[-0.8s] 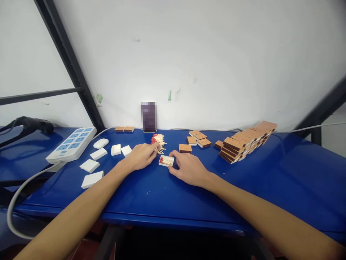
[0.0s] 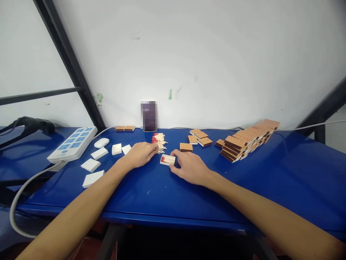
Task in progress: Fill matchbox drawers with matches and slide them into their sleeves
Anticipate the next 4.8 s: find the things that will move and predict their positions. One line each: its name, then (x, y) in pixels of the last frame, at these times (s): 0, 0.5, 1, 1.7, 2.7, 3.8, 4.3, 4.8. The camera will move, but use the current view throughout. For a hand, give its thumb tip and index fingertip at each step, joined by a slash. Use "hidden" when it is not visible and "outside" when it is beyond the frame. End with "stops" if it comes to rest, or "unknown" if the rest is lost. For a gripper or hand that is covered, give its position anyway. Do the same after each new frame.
left hand: (156, 151)/(155, 154) (157, 151)/(155, 154) (157, 151)/(153, 153) (158, 151)/(154, 152) (156, 149)/(156, 150) (156, 149)/(154, 151) (154, 151)/(155, 154) (162, 154)/(162, 157)

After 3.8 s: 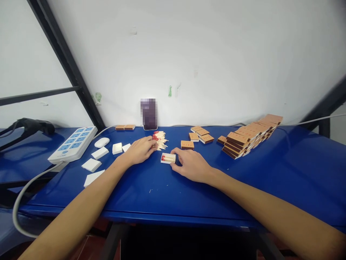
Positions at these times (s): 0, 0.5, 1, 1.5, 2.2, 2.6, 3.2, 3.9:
left hand: (156, 147)/(155, 149) (155, 150)/(155, 153) (163, 153)/(163, 155) (155, 147)/(155, 151) (155, 148)/(153, 152) (166, 151)/(165, 155) (161, 147)/(162, 149) (159, 149)/(156, 152)

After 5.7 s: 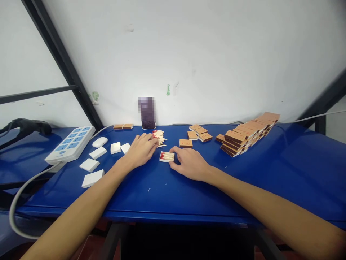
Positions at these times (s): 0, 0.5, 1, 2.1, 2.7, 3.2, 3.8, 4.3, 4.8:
left hand: (157, 144)/(156, 147) (152, 146)/(151, 147) (152, 147)/(149, 149) (157, 145)/(156, 146) (155, 147)/(153, 149) (155, 148)/(153, 151) (156, 143)/(154, 146) (163, 151)/(160, 154) (163, 148)/(160, 150)

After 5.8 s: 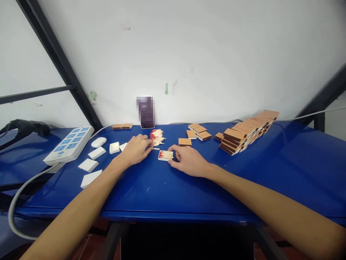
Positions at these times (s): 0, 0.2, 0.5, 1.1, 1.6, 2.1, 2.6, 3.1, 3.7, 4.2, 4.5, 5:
brown matchbox sleeve: (185, 142) (185, 142) (185, 142) (185, 142) (175, 149) (175, 151) (172, 155) (199, 152) (220, 150) stops
brown matchbox sleeve: (219, 136) (219, 136) (219, 136) (219, 136) (219, 136) (219, 136) (219, 136) (219, 136) (219, 136) (212, 134) (197, 138) (191, 131)
left hand: (153, 147)/(151, 150) (154, 149)/(152, 151) (155, 146)/(153, 150) (165, 150)/(162, 153) (162, 155)/(155, 151) (166, 160)/(159, 155) (170, 163)/(173, 145) (169, 160)/(172, 150) (169, 159)/(171, 155) (169, 160)/(172, 156) (168, 160)/(171, 156) (135, 132)/(136, 134)
right hand: (170, 160)/(169, 154) (170, 161)/(169, 155) (174, 154)/(169, 154) (177, 151)/(172, 146) (176, 154)/(173, 150) (176, 156)/(168, 149) (172, 161)/(163, 155) (201, 155)/(199, 153) (213, 121)/(212, 118) (208, 135)/(201, 127) (194, 138)/(187, 132) (194, 133)/(191, 132)

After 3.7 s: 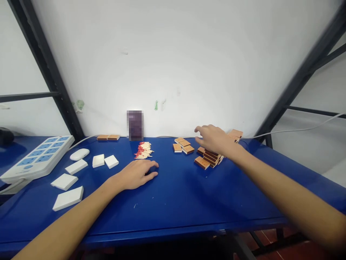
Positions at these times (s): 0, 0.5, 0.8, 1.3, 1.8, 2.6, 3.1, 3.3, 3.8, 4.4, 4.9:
white matchbox drawer: (111, 161) (111, 161) (111, 161) (113, 166) (124, 167) (147, 175) stops
brown matchbox sleeve: (201, 150) (196, 149) (183, 152) (178, 146) (179, 151) (182, 160) stops
left hand: (157, 173)/(158, 169) (157, 174)/(159, 170) (156, 174)/(159, 171) (124, 146)/(125, 147) (127, 172)/(133, 160) (139, 161)/(143, 168) (134, 148)/(133, 154) (135, 145)/(133, 151) (139, 150)/(143, 152) (136, 150)/(141, 153) (131, 154)/(138, 155)
right hand: (196, 138)/(195, 135) (192, 150)/(186, 142) (180, 152)/(174, 146) (180, 148)/(177, 147) (177, 158)/(174, 152) (159, 162)/(155, 159) (152, 158)/(152, 160) (149, 158)/(149, 160) stops

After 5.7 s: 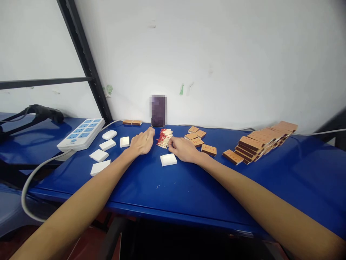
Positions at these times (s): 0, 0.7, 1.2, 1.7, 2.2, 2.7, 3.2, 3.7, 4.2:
white matchbox drawer: (168, 160) (167, 160) (166, 158) (166, 162) (166, 159) (165, 157) (167, 155) (149, 149) (156, 152)
left hand: (151, 131)/(153, 137) (144, 134)/(147, 139) (151, 144)/(154, 142) (154, 143)/(154, 143) (154, 143)/(152, 144) (160, 150)/(159, 151) (168, 154)/(165, 152) (149, 155)/(149, 149) (154, 157)/(157, 148)
right hand: (170, 147)/(170, 148) (174, 157)/(173, 159) (168, 163)/(164, 160) (165, 169)/(165, 167) (167, 162)/(162, 160) (166, 161)/(163, 158) (166, 159)/(164, 154) (169, 150)/(168, 150) (165, 147)/(164, 149)

